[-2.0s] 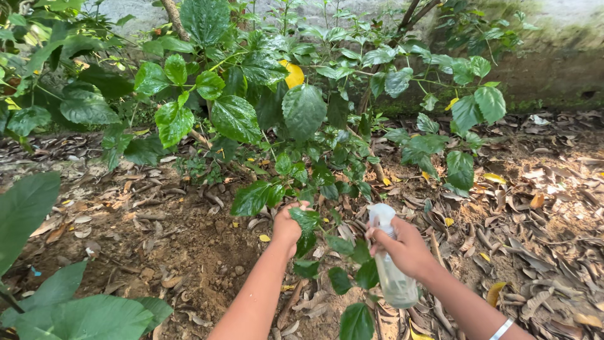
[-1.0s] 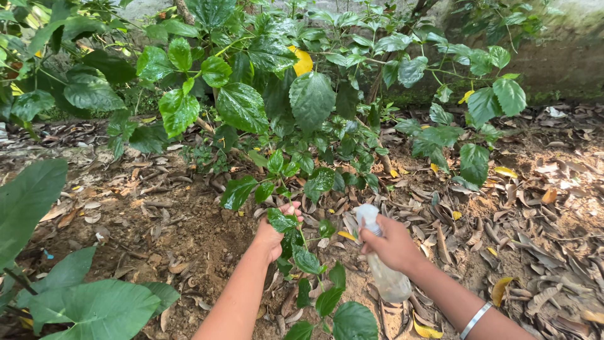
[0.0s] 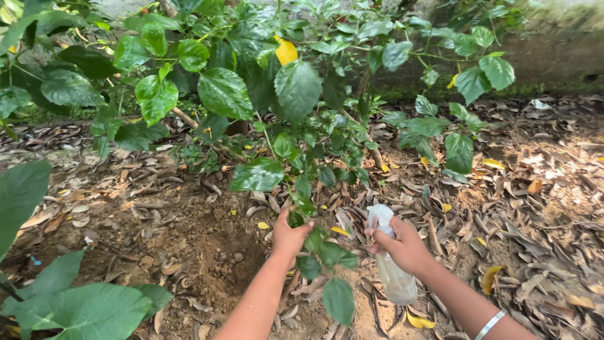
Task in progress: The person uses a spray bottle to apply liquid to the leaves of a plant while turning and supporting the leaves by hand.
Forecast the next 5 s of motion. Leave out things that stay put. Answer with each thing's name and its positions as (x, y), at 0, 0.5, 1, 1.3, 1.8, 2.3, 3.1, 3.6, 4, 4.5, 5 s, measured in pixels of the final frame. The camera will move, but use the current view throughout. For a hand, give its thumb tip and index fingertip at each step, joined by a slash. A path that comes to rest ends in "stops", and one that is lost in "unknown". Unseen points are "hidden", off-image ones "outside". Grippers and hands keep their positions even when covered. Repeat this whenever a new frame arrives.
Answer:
clear plastic spray bottle: (392, 260) (407, 288) (409, 292) (411, 287) (409, 280) (429, 292) (445, 305) (432, 296) (434, 292) (422, 286) (417, 281)
leafy hibiscus branch: (304, 212) (318, 200) (336, 191) (336, 188) (337, 189) (341, 185) (351, 184) (349, 184) (345, 186) (340, 188) (339, 190)
left hand: (312, 225)/(299, 209) (334, 230)/(331, 225) (353, 214)/(352, 209) (353, 214)/(351, 208) (356, 214)/(354, 207) (359, 210)/(356, 204) (367, 204)/(364, 198) (367, 207)/(363, 199) (357, 207)/(358, 202) (361, 207)/(357, 208) (358, 207)/(356, 208)
right hand: (375, 233)/(369, 231) (383, 263)/(381, 261) (387, 263)/(385, 254) (391, 257)/(390, 248) (391, 251)/(391, 250) (411, 260)/(411, 264) (425, 275)/(425, 277) (416, 267)/(413, 268) (421, 263)/(418, 262) (400, 259)/(399, 257) (395, 255)/(395, 247)

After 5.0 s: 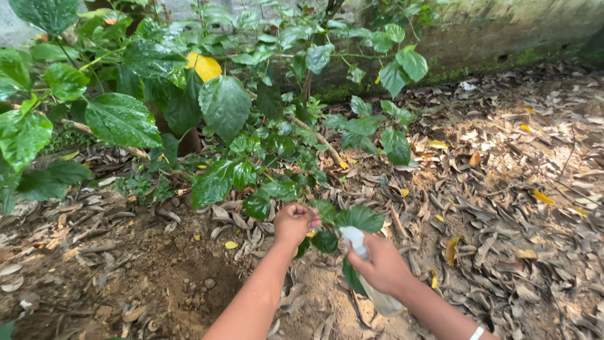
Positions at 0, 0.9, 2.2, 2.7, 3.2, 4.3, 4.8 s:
clear plastic spray bottle: (373, 274) (360, 269) (324, 275) (323, 285) (321, 274) (331, 252) (341, 267)
leafy hibiscus branch: (291, 197) (269, 215) (220, 219) (243, 209) (250, 210) (256, 190) (262, 182)
left hand: (312, 211)/(311, 212) (281, 233)/(286, 221) (219, 253)/(223, 242) (245, 235)/(242, 236) (253, 232)/(250, 233) (258, 206)/(253, 207) (265, 197)/(260, 199)
right hand: (349, 253)/(349, 245) (337, 244)/(337, 244) (295, 254)/(297, 247) (292, 270)/(305, 266) (291, 263)/(300, 256) (301, 238)/(312, 230) (311, 262)/(321, 250)

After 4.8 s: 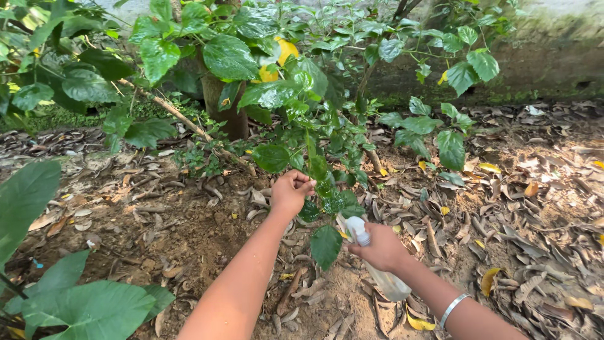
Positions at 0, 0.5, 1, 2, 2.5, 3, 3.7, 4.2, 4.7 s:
clear plastic spray bottle: (377, 262) (382, 262) (386, 258) (399, 268) (401, 270) (411, 259) (393, 248) (383, 245) (390, 251)
leafy hibiscus branch: (312, 167) (318, 159) (324, 152) (328, 148) (332, 145) (323, 158) (298, 177) (288, 182) (282, 183)
left hand: (313, 182)/(308, 183) (319, 175)/(316, 175) (325, 170)/(322, 169) (330, 165)/(325, 166) (332, 164)/(328, 164) (323, 179)/(318, 176) (290, 199)/(295, 189) (283, 200)/(286, 186) (273, 207)/(280, 188)
right hand: (349, 250)/(360, 241) (356, 252)/(365, 242) (364, 248)/(366, 236) (375, 260)/(384, 248) (382, 260)/(386, 249) (395, 241)/(401, 231) (374, 234)/(382, 229) (365, 232)/(371, 223) (369, 238)/(376, 230)

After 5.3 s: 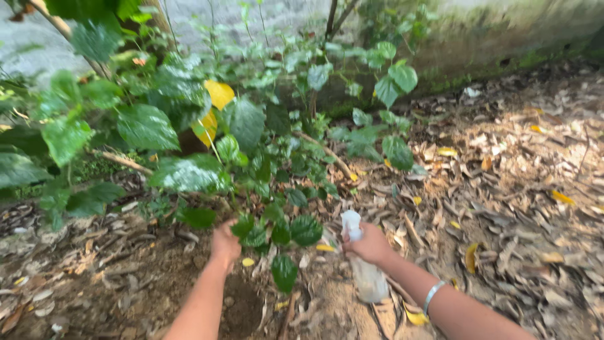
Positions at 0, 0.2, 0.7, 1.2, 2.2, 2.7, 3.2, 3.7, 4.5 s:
clear plastic spray bottle: (364, 259) (359, 248) (353, 197) (365, 133) (321, 120) (285, 157) (276, 150) (280, 145) (289, 162)
leafy hibiscus branch: (242, 213) (241, 223) (257, 206) (232, 141) stops
left hand: (236, 244)/(237, 224) (245, 241)/(243, 233) (270, 219)/(265, 217) (328, 174)/(326, 166) (244, 118)/(247, 130) (244, 143)/(234, 130) (249, 152)/(242, 132) (247, 152)/(247, 130) (251, 149)/(249, 130)
right hand: (345, 246)/(348, 237) (345, 226)/(342, 219) (348, 170)/(346, 165) (373, 97)/(365, 94) (320, 108)/(303, 112) (270, 158)/(268, 161) (276, 143)/(266, 143) (272, 129)/(271, 132) (284, 134)/(271, 140)

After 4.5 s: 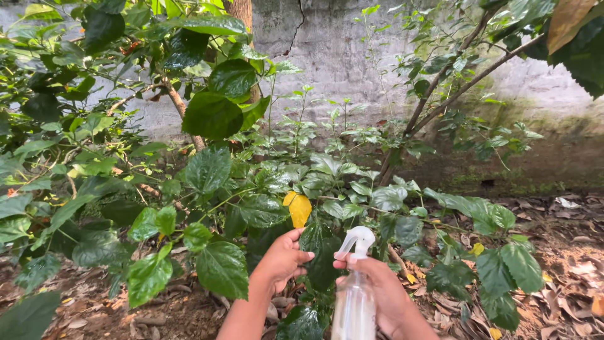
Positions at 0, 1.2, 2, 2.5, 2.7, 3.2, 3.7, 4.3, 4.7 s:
clear plastic spray bottle: (355, 293) (357, 298) (371, 302) (365, 321) (360, 328) (369, 333) (370, 335) (394, 295) (382, 279)
large green hibiscus leaf: (319, 253) (320, 250) (316, 252) (319, 253) (318, 254) (321, 255) (323, 252) (334, 247) (334, 247)
left hand: (313, 257)/(314, 231) (313, 269)/(311, 233) (302, 267)/(298, 233) (304, 266)/(307, 235) (305, 265)/(313, 246) (303, 258)/(309, 248) (302, 258)/(306, 248) (314, 249)/(296, 221) (341, 234)/(328, 226)
right hand: (355, 260)/(339, 258) (341, 273)/(334, 270) (355, 271)/(352, 271) (348, 292)/(344, 293) (341, 302)/(336, 299) (352, 305)/(349, 304) (356, 307)/(352, 307) (384, 266)/(381, 261) (374, 263)/(367, 255)

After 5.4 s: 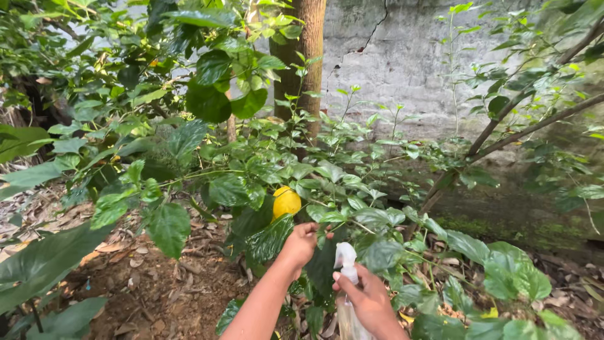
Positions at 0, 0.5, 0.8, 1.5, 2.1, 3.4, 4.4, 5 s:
clear plastic spray bottle: (350, 298) (348, 304) (347, 312) (357, 313) (367, 313) (362, 333) outside outside
left hand: (314, 237)/(326, 232) (323, 242)/(333, 236) (326, 241)/(331, 233) (328, 243)/(333, 230) (329, 235)/(333, 229) (329, 239)/(334, 232) (328, 240)/(334, 231) (325, 241)/(332, 233)
right hand: (338, 277)/(338, 271) (335, 276)/(337, 272) (333, 286)/(333, 285) (345, 286)/(345, 280) (356, 283)/(358, 275) (347, 309)/(348, 295) (362, 329)/(364, 311) (367, 318)/(372, 304)

